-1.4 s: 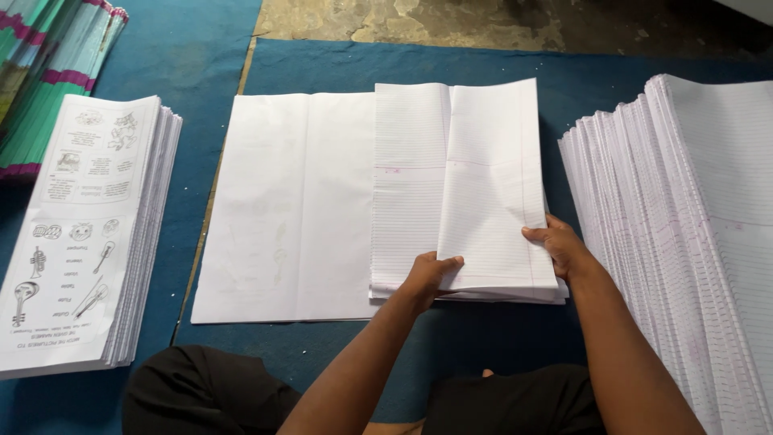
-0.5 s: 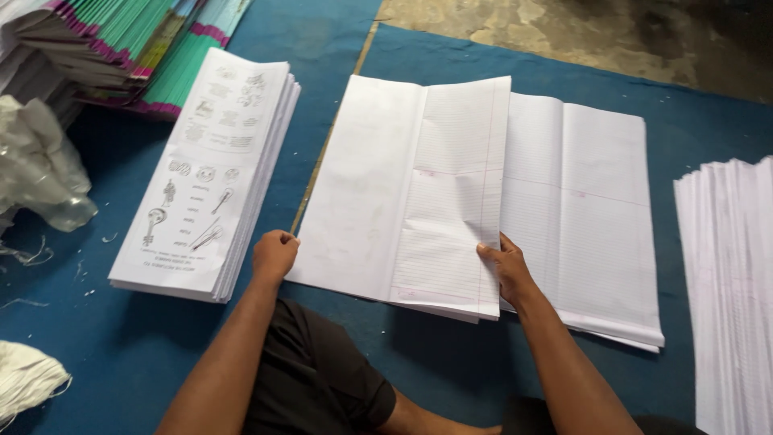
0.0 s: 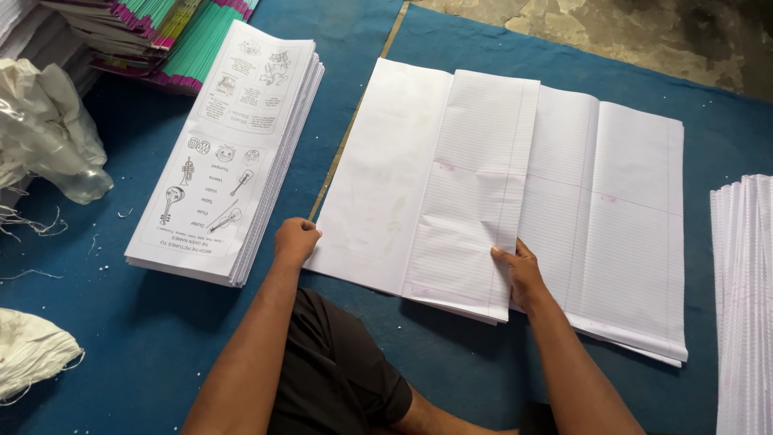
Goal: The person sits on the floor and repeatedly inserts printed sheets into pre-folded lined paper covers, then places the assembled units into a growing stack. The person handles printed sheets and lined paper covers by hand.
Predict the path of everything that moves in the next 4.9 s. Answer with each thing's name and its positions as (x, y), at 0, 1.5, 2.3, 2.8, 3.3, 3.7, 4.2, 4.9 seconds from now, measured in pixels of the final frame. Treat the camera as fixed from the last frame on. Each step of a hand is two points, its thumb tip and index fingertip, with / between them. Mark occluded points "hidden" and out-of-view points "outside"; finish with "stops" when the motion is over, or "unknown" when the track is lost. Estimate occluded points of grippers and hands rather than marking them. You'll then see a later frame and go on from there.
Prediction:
folded bundle of lined paper: (476, 193) (470, 194) (471, 194) (470, 194) (469, 194) (469, 191) (498, 202) (514, 200)
white sheet printed with pictures: (389, 175) (391, 176) (392, 176) (391, 175) (391, 174) (397, 164) (461, 159) (470, 179)
left hand: (319, 233)/(314, 231) (342, 233)/(322, 210) (343, 232)/(329, 242) (343, 231)/(322, 211) (337, 226)/(327, 227) (363, 211)/(360, 227) (455, 230)/(452, 242) (496, 264)/(479, 270)
right hand: (492, 250)/(497, 236) (492, 250)/(495, 239) (491, 250)/(494, 238) (490, 250)/(495, 238) (490, 250)/(494, 239) (489, 247)/(494, 235) (490, 247)/(494, 237) (507, 231)/(494, 234)

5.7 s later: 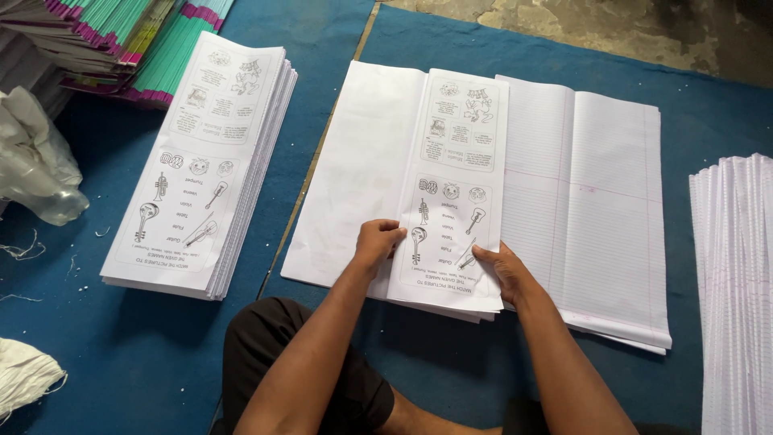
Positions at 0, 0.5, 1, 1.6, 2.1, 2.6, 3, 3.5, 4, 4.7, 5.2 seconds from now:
white sheet printed with pictures: (457, 176) (455, 176) (428, 171) (432, 177) (426, 176) (420, 173) (422, 177) (424, 179) (426, 178) (441, 126) (475, 132)
left hand: (403, 231)/(401, 229) (423, 229)/(424, 230) (385, 217)/(383, 221) (394, 233)/(395, 234) (392, 233)/(393, 232) (395, 233)/(396, 232) (399, 237)/(400, 235) (408, 252)/(403, 244) (387, 228)/(397, 232) (392, 131)/(399, 129) (413, 137)/(422, 134)
right hand: (473, 248)/(477, 238) (484, 234)/(474, 240) (479, 230)/(465, 248) (450, 281)/(453, 264) (446, 305)/(451, 274) (448, 250)/(451, 246) (449, 227)/(453, 218) (450, 246)/(455, 231) (457, 237)/(460, 220) (470, 218)/(473, 197) (516, 146)/(529, 118)

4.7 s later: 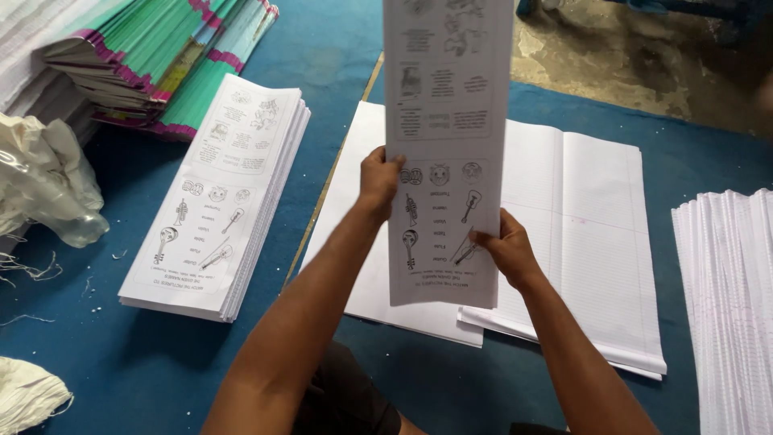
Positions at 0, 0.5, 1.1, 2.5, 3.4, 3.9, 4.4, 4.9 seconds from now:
white sheet printed with pictures: (444, 151) (476, 154) (463, 176) (455, 172) (311, 124) (226, 162) (223, 175) (227, 177)
left hand: (400, 155)/(407, 154) (422, 158)/(429, 156) (408, 184)/(404, 183) (404, 209)/(409, 210) (256, 176)/(256, 171) (176, 206)/(172, 202) (176, 216)/(172, 210) (181, 218)/(168, 211)
right hand: (471, 234)/(473, 215) (511, 168)/(522, 144) (493, 191)/(491, 180) (476, 214)/(474, 205) (326, 205)/(327, 194) (240, 223)/(242, 217) (232, 226)/(241, 219) (244, 229)/(276, 215)

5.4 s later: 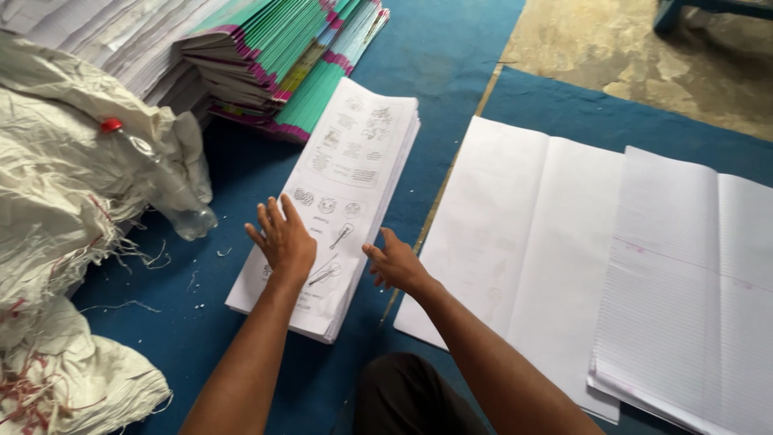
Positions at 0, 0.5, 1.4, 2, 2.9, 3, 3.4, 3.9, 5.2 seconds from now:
creased lined paper cover: (715, 280) (715, 280) (715, 280) (715, 280) (715, 280) (715, 280) (701, 291) (697, 290) (678, 282)
left hand: (300, 236)/(279, 197) (481, 265)/(474, 239) (582, 368)/(576, 348) (582, 372)/(580, 353) (583, 367)/(575, 353) (584, 355)/(572, 354) (613, 332)/(596, 358) (611, 355)/(603, 361) (599, 349)/(592, 357)
right hand: (367, 248)/(385, 230) (519, 263)/(520, 246) (613, 399)/(615, 384) (612, 395)/(610, 386) (623, 383)/(622, 380) (626, 382)/(625, 376) (634, 382)/(632, 372) (671, 404)/(700, 416) outside

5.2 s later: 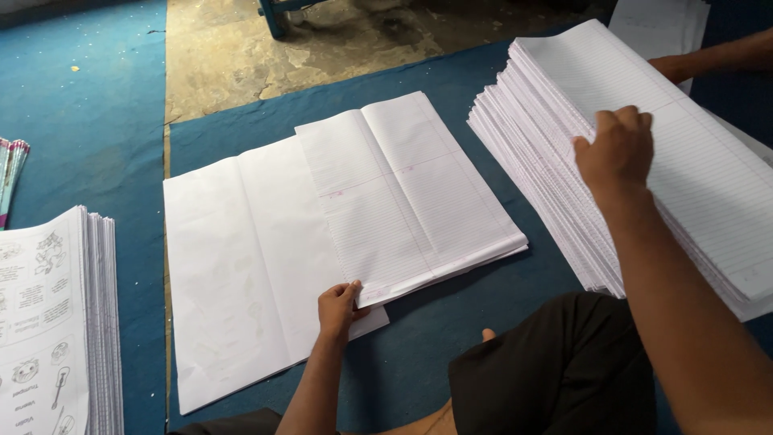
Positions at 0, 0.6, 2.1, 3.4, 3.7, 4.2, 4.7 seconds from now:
creased lined paper cover: (396, 193) (394, 192) (385, 204) (376, 201) stops
folded bundle of lined paper: (670, 151) (671, 150) (443, 163) (453, 167) (451, 168) stops
right hand: (576, 141)/(600, 119) (594, 132)/(602, 148) (455, 134)/(457, 122) (489, 179)/(496, 150) (488, 181)/(496, 152) stops

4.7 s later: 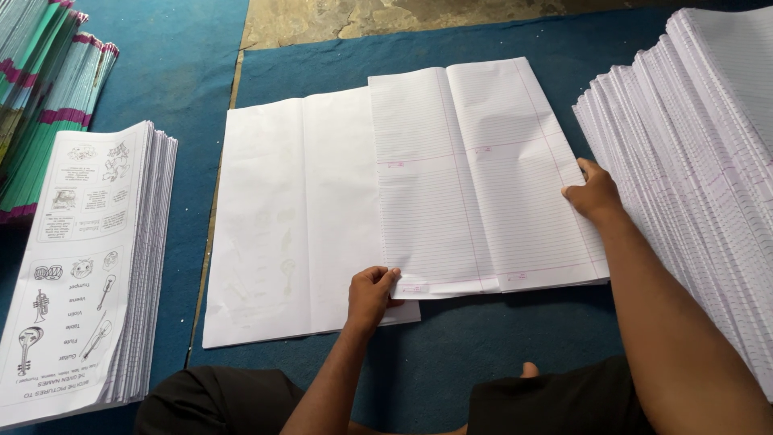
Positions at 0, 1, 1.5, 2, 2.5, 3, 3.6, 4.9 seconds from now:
creased lined paper cover: (429, 184) (432, 181) (462, 174) (524, 163) (518, 169) (517, 170) (509, 175) (365, 189)
left hand: (396, 270)/(397, 277) (419, 240)/(422, 250) (497, 215)/(505, 218) (485, 264)/(482, 253) (486, 264)/(487, 257) (508, 260)/(509, 265) (480, 261)/(479, 265) (229, 289)/(220, 288)
right hand: (563, 190)/(583, 158) (472, 211)/(483, 195) (502, 228)/(512, 212) (586, 237)/(612, 220) (579, 246)/(600, 234) (575, 249)/(600, 241) (544, 228)/(564, 235) (406, 244)/(407, 232)

